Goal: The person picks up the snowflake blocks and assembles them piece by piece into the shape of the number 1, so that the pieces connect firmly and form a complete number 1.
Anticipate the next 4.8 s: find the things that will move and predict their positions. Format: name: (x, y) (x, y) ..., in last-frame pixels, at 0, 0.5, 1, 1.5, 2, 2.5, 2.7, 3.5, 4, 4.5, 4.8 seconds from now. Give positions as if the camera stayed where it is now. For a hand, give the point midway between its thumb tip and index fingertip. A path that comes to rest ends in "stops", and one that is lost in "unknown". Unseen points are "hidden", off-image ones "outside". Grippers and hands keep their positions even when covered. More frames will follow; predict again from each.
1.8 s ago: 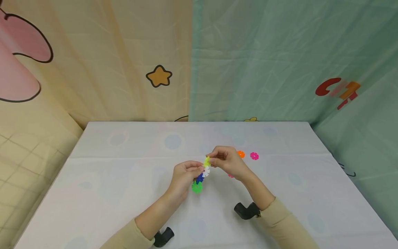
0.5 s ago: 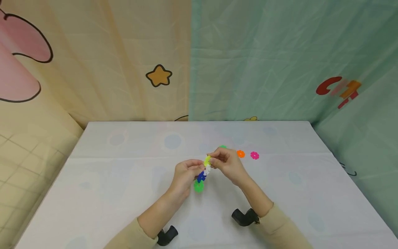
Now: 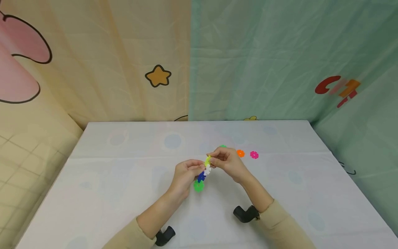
right hand: (208, 160) (208, 160) (208, 162) (206, 164) (206, 164) (210, 160) (215, 158) (246, 148) (258, 148) (256, 152) (253, 154)

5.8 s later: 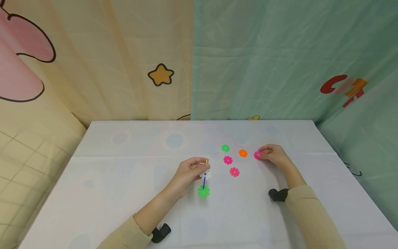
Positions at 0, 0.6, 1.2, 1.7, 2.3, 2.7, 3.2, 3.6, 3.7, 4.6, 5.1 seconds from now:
magenta snowflake block: (258, 156) (254, 155) (241, 155) (228, 159) (217, 160) (213, 161) (210, 162) (209, 161) (210, 162) (209, 160) (207, 163)
right hand: (258, 153) (254, 153) (241, 153) (228, 155) (216, 156) (212, 158) (210, 160) (209, 159) (209, 160) (209, 158) (206, 161)

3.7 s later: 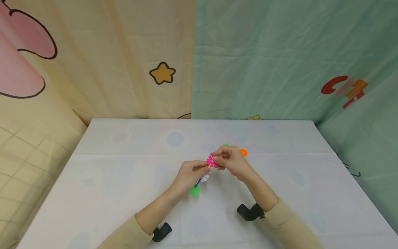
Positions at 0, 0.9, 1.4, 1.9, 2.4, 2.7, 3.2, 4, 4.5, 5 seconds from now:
right hand: (210, 159) (210, 157) (207, 160) (209, 159) (210, 160) (210, 160) (209, 163) (211, 162) (222, 161) (238, 163)

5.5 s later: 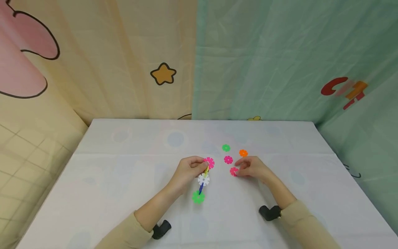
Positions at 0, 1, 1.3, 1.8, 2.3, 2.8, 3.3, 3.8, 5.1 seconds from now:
coral pink snowflake block: (234, 172) (235, 172) (231, 168) (223, 160) (220, 156) (217, 153) (216, 151) (212, 152) (210, 156)
right hand: (235, 170) (235, 170) (231, 166) (222, 160) (219, 155) (216, 152) (214, 150) (210, 150) (209, 155)

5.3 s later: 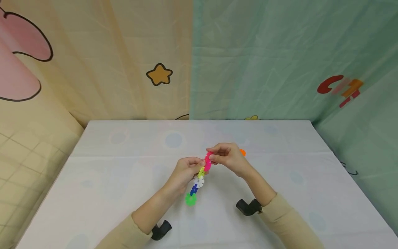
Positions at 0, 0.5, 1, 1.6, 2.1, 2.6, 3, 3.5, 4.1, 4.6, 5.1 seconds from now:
chain of green, blue, white and yellow snowflake blocks: (198, 183) (198, 184) (198, 188) (203, 192) (206, 193) (204, 193) (203, 192) stops
magenta snowflake block: (207, 167) (209, 168) (208, 171) (208, 174) (209, 176) (207, 175) stops
right hand: (208, 156) (209, 158) (209, 161) (207, 163) (209, 161) (218, 156) (230, 152) (242, 148) (247, 150) (246, 151) (241, 151)

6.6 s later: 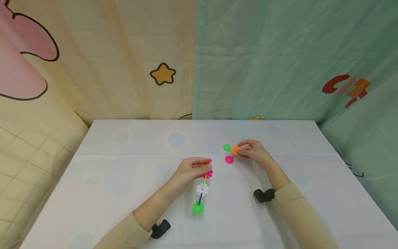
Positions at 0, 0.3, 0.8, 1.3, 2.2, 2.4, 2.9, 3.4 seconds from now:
orange snowflake block: (236, 150) (233, 150) (222, 151) (216, 155) (212, 158) stops
right hand: (236, 149) (233, 148) (222, 149) (215, 153) (212, 157) stops

